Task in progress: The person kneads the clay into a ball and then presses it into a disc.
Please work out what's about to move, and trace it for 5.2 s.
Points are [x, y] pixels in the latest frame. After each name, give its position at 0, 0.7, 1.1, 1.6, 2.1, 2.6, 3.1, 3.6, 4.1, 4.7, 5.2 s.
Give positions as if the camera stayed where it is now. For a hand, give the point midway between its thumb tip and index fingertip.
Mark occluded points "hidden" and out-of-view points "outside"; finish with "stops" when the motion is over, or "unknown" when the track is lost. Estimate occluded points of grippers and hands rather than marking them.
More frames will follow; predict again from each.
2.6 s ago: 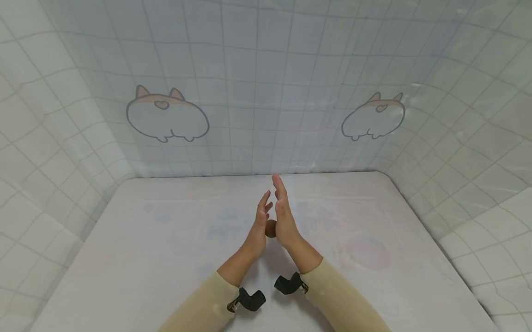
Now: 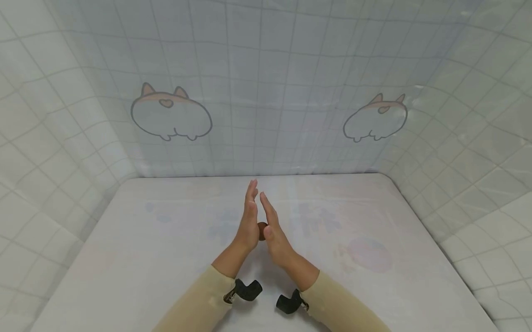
left hand: [245, 190] [257, 204] [249, 197] [245, 194] [250, 198] [241, 186] [251, 194] [256, 201] [248, 193] unknown
right hand: [258, 211] [266, 194] [262, 197] [264, 205] [265, 189] [254, 203] [263, 196] [268, 188] [262, 196] unknown

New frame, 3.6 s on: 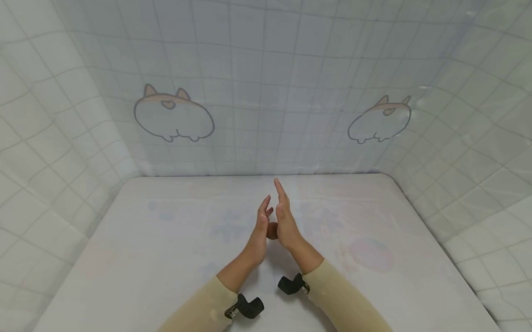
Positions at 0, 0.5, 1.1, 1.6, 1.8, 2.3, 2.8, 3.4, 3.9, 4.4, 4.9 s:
brown clay ball: [273, 231] [268, 229] [266, 230] [265, 231] [268, 232] [273, 230] [269, 232] [283, 221] [303, 211] [322, 202] hidden
left hand: [258, 205] [250, 197] unknown

